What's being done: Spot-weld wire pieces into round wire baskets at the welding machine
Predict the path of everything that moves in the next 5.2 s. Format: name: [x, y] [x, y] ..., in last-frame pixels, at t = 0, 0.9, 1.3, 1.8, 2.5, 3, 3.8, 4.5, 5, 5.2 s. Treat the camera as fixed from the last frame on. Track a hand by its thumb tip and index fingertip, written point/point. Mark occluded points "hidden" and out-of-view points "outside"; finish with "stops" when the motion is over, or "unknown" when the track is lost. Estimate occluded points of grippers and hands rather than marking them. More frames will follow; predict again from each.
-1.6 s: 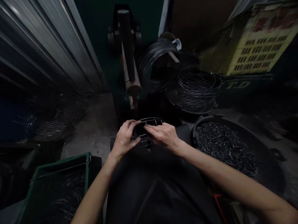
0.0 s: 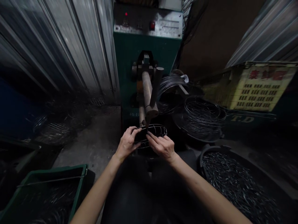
round wire basket: [150, 136] [148, 138] [158, 161] [158, 162] [157, 151] [152, 139] [147, 134] [160, 162] [160, 162] [160, 160]
left hand: [138, 141]/[142, 129] [137, 144]/[134, 130] [145, 161]/[143, 143] [148, 162]/[146, 144] [146, 154]/[147, 140] [141, 143]/[142, 130] [134, 141]/[130, 125] [150, 163]/[150, 147] [150, 162]/[149, 149] [149, 159]/[148, 147]
right hand: [152, 140]/[145, 135] [215, 185]/[214, 182] [223, 198]/[222, 199] [188, 178]/[186, 176] [158, 154]/[152, 150] [153, 143]/[146, 140] [189, 155]/[187, 147] [226, 213]/[225, 212] [237, 196]/[240, 201] [208, 188]/[204, 183]

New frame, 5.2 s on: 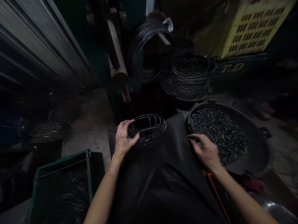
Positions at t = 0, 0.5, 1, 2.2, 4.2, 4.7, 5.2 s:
round wire basket: [147, 129] [144, 124] [141, 123] [134, 111] [142, 118] [138, 118] [143, 121]
left hand: [137, 132]/[134, 121] [136, 126]/[135, 115] [133, 127]/[132, 115] [125, 118]/[122, 106] [132, 125]/[124, 109] [130, 125]/[121, 110] [134, 126]/[135, 113]
right hand: [191, 140]/[189, 137] [148, 127]/[145, 123] [142, 124]/[137, 120] [135, 115]/[130, 112] unknown

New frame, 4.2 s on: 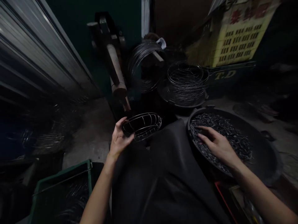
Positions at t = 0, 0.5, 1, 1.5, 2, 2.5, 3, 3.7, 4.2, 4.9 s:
round wire basket: [142, 126] [138, 127] [143, 129] [137, 127] [135, 122] [133, 120] [132, 118] [122, 156] [118, 166] [118, 170]
left hand: [133, 134]/[124, 119] [130, 134]/[122, 119] [134, 135]/[135, 123] [129, 133]/[128, 122] [126, 129]/[124, 118] [125, 127]/[123, 116] [124, 124]/[120, 113] [103, 171]/[111, 165] [98, 172]/[81, 163] [110, 153]/[116, 146]

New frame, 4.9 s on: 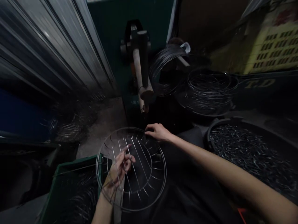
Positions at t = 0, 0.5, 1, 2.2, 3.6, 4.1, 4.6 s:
round wire basket: [132, 168] [136, 125] [140, 104] [135, 136] [135, 133] [133, 135] [131, 132]
left hand: [126, 150]/[131, 145] [122, 119]/[135, 116] [122, 100]/[137, 101] [131, 122]/[137, 115] [129, 121]/[133, 114] [128, 123]/[131, 114] [125, 121]/[129, 114]
right hand: [146, 133]/[144, 132] [150, 116]/[151, 115] [152, 110]/[155, 108] [153, 97]/[152, 97] [153, 106]/[152, 105] [157, 110]/[154, 107] [151, 106]/[151, 106]

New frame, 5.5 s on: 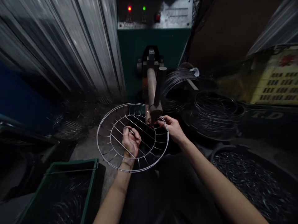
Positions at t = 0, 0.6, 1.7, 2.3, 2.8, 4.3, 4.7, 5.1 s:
round wire basket: [133, 137] [131, 137] [130, 131] [130, 135] [129, 132] [128, 131] [129, 132] [132, 136]
left hand: [127, 126]/[131, 129] [126, 126]/[130, 132] [126, 125]/[129, 129] [127, 127]/[129, 130] [128, 127]/[129, 130] [132, 131]/[129, 130] [129, 123]/[140, 124] [141, 133]/[142, 124]
right hand: [158, 122]/[158, 121] [159, 122]/[158, 121] [158, 121]/[159, 121] [161, 126]/[161, 123] [160, 126]/[160, 125] [159, 122]/[158, 121] [162, 127]/[165, 127] [160, 122]/[167, 119]

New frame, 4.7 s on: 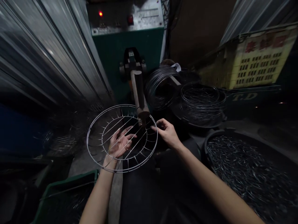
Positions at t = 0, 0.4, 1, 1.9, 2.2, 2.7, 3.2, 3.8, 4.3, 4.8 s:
round wire basket: [122, 138] [126, 142] [129, 144] [129, 147] [127, 142] [127, 142] [126, 141] stops
left hand: [121, 129]/[132, 127] [133, 137]/[134, 127] [135, 137]/[138, 132] [137, 135]/[140, 133] [135, 131]/[137, 129] [134, 131]/[136, 129] [132, 129]/[133, 127] [132, 128]/[134, 130] [130, 127]/[130, 131] [129, 125]/[129, 129]
right hand: [153, 127]/[157, 126] [150, 123]/[157, 118] [148, 122]/[153, 115] [161, 129]/[160, 128] [152, 123]/[152, 122] [149, 122]/[149, 122] [151, 124]/[153, 123] [154, 128]/[154, 125] [150, 122]/[151, 122] [151, 124]/[151, 123]

